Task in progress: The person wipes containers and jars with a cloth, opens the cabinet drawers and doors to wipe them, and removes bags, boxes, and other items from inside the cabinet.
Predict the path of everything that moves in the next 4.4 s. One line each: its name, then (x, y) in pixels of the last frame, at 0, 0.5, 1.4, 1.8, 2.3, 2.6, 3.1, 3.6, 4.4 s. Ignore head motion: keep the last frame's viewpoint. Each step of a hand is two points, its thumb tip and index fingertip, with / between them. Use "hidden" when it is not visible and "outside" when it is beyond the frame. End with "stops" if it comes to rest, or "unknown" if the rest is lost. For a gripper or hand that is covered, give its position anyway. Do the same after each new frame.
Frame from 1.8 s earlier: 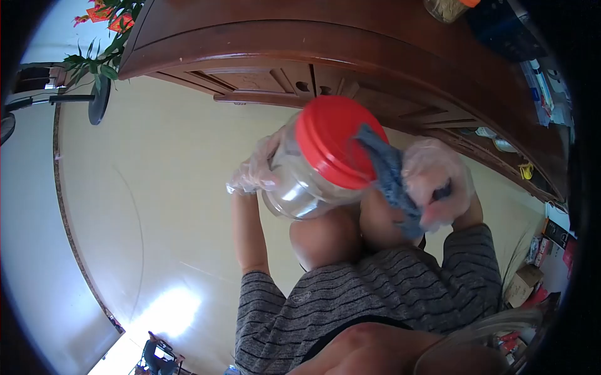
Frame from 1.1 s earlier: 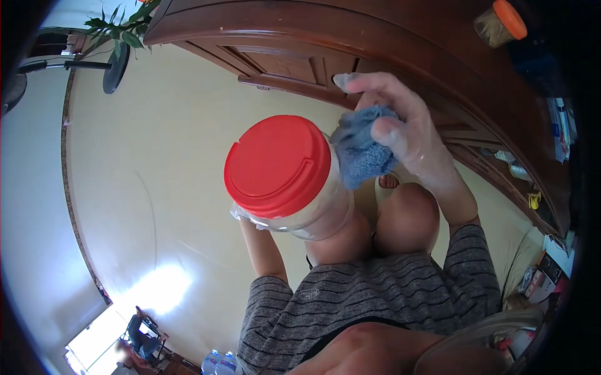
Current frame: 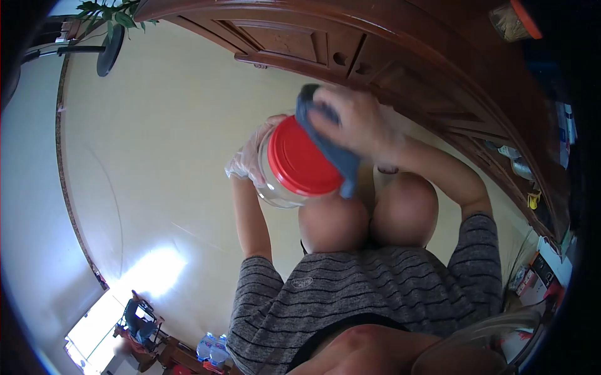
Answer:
clear jar with red lid: (299, 161) (286, 163) (234, 167) (194, 200) hidden hidden hidden hidden hidden
blue cloth: (327, 139) (349, 133) (290, 153) (306, 141) hidden hidden hidden outside outside
left hand: (263, 185)/(290, 119) (239, 177)/(271, 128) (234, 146)/(255, 124) (216, 146)/(237, 139) unknown
right hand: (307, 123)/(317, 112) (348, 119)/(355, 120) (279, 205)/(291, 166) (279, 228)/(296, 194) unknown

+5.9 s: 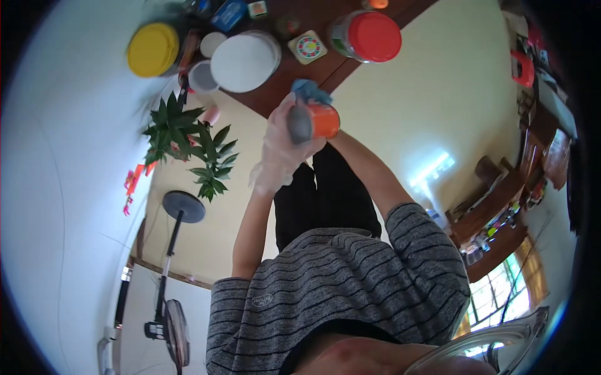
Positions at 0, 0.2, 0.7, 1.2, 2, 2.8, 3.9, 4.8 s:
blue cloth: (310, 92) (293, 97) (300, 90) (336, 96) (306, 91) (299, 96) (303, 81) (291, 77)
small orange can with gray lid: (313, 123) (364, 100) (449, 51) (406, 29) (402, 21) stops
clear jar with silver lid: (239, 63) (239, 63) (239, 63) (239, 63) (248, 59) (218, 62) (243, 67) (245, 62)
left hand: (321, 141)/(290, 97) (367, 120)/(363, 78) (447, 65)/(451, 30) (400, 28)/(401, 13) (273, 76)/(223, 39) (228, 85)/(207, 60) (264, 90)/(257, 72) (298, 103)/(287, 77)
right hand: (311, 114)/(307, 97) (305, 130)/(298, 114) (305, 119)/(296, 104) (315, 112)/(308, 105) (308, 113)/(295, 98) (306, 117)/(292, 98) (302, 95)/(317, 79) (294, 58)/(330, 37)

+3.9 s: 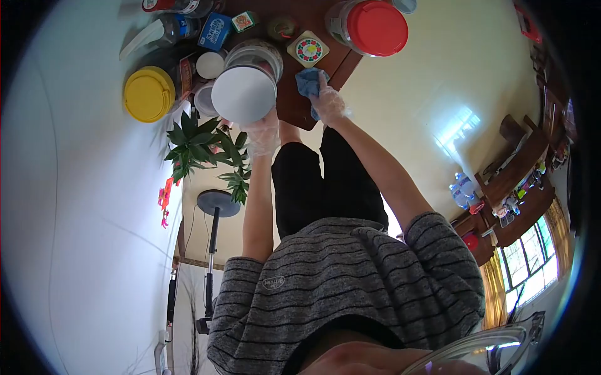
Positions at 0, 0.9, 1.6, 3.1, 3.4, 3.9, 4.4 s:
blue cloth: (310, 84) (296, 86) (289, 104) (262, 112) (256, 122) stops
clear jar with silver lid: (245, 91) (245, 91) (245, 91) (245, 91) (262, 78) (253, 97) (328, 108)
clear round plastic container: (257, 58) (257, 58) (257, 58) (257, 58) (244, 69) (240, 70) (298, 84)
small bottle with colorful wheel cap: (308, 49) (308, 49) (378, 7) outside stops
left hand: (272, 104)/(261, 89) (310, 104)/(293, 81) (284, 127)/(277, 106) (284, 119)/(266, 106) (252, 92)/(247, 85) (220, 93)/(237, 75) (290, 91)/(287, 90)
right hand: (312, 95)/(324, 74) (295, 68)/(327, 37) (352, 20)/outside (234, 111)/(228, 63) (283, 79)/(281, 61) (268, 58)/(259, 51) (340, 81)/(332, 77)

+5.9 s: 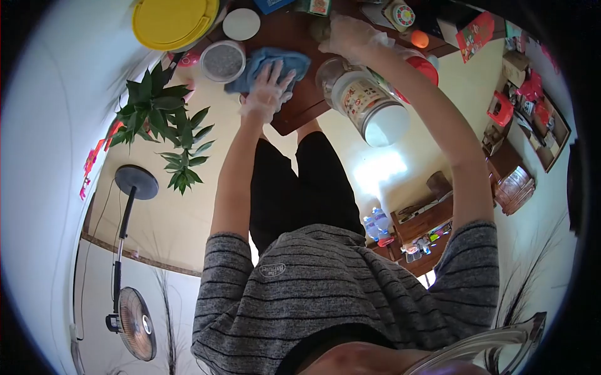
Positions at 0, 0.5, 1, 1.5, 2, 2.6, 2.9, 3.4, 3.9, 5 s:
blue cloth: (268, 67) (285, 41) (289, 41) (291, 39) (298, 26) (311, 34) (261, 87) (244, 99) (211, 84) (234, 58)
brass gourd with red string: (322, 30) (325, 30) (330, 31) (333, 33) (358, 43) (424, 62) (404, 43) (342, 15) (341, 20) (341, 20)
small jar with translucent gray lid: (223, 62) (223, 62) (223, 62) (223, 62) (223, 62) (223, 62) (223, 62) (223, 62) (223, 62) (282, 101)
left hand: (285, 92)/(292, 72) (295, 84)/(312, 54) (296, 74)/(313, 56) (304, 69)/(312, 57) (310, 61)/(322, 40) (311, 64)/(319, 49) (263, 107)/(268, 96) (234, 112)/(235, 105) (207, 91)/(203, 86) (255, 73)/(256, 50)
right hand: (324, 43)/(336, 25) (327, 44)/(336, 18) (340, 52)/(327, 16) (338, 49)/(327, 16) (358, 61)/(357, 28) (418, 78)/(435, 50) (395, 60)/(408, 26) (337, 28)/(347, 5) (358, 53)/(365, 15) (273, 108)/(284, 76)

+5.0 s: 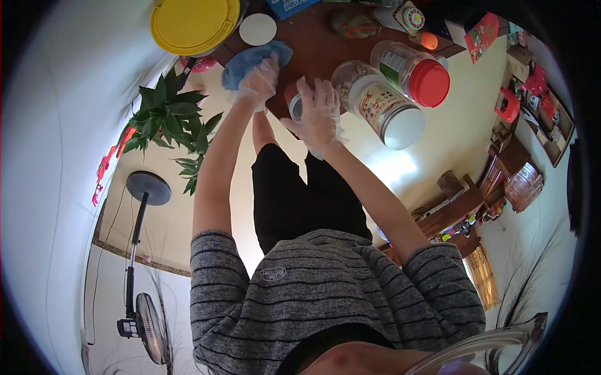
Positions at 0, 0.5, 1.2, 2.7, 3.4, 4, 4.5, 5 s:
blue cloth: (252, 63) (240, 71) (242, 56) (223, 54) (216, 81) (207, 28) (238, 55) (221, 45)
white cylindrical canister: (257, 29) (253, 31) (314, 62) (302, 50) (308, 51) stops
large dark jar with yellow lid: (197, 22) (197, 22) (197, 22) (197, 22) (187, 24) (282, 118) (326, 135) (332, 131)
left hand: (271, 78)/(271, 55) (255, 90)/(264, 71) (249, 75)/(244, 51) (224, 71)/(223, 47) (210, 91)/(208, 80) (213, 35)/(207, 26) (250, 63)/(252, 51) (226, 54)/(230, 39)
right hand: (292, 112)/(304, 81) (257, 45)/(258, 15) (341, 62)/(323, 63) (290, 62)/(322, 37) (174, 44)/outside (280, 183)/(351, 99) (332, 201)/(407, 132) (341, 195)/(414, 124)

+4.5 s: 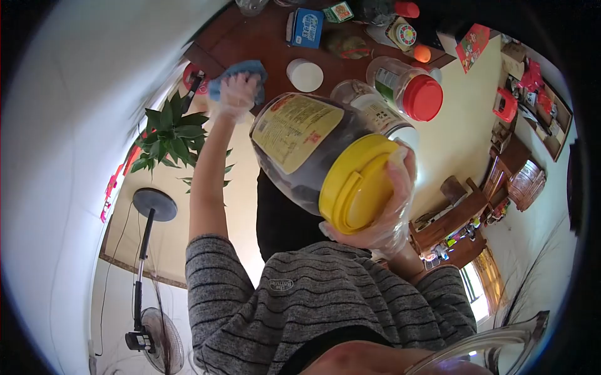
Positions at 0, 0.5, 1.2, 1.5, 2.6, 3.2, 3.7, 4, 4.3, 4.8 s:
blue cloth: (239, 79) (223, 68) (231, 79) (238, 78) (278, 75) (271, 97) stops
white cylindrical canister: (305, 75) (305, 75) (305, 75) (305, 75) (305, 75) (301, 78) (383, 176) (454, 181) (445, 123) (439, 120)
large dark jar with yellow lid: (324, 161) (329, 158) (321, 144) (262, 93) (192, 51) stops
blue cardboard box: (305, 28) (305, 28) (305, 28) (305, 28) (305, 28) (317, 24) (338, 74) (404, 109) (462, 108) (427, 103)
left hand: (251, 86)/(253, 75) (228, 78)/(231, 63) (232, 89)/(236, 76) (246, 130)/(249, 120) (275, 86)/(272, 69) (329, 43)/(292, 23) (328, 82)/(301, 63) (394, 122)/(371, 86) (460, 116)/(442, 83) (424, 111)/(403, 86)
right hand: (330, 220)/(392, 161) (338, 215)/(399, 153) (324, 200)/(387, 140) (252, 137)/(273, 65) (236, 81)/(252, 25) (303, 83)/(314, 61) (374, 202)/(403, 153) (440, 199)/(476, 165) (433, 129)/(466, 113) (427, 129)/(455, 115)

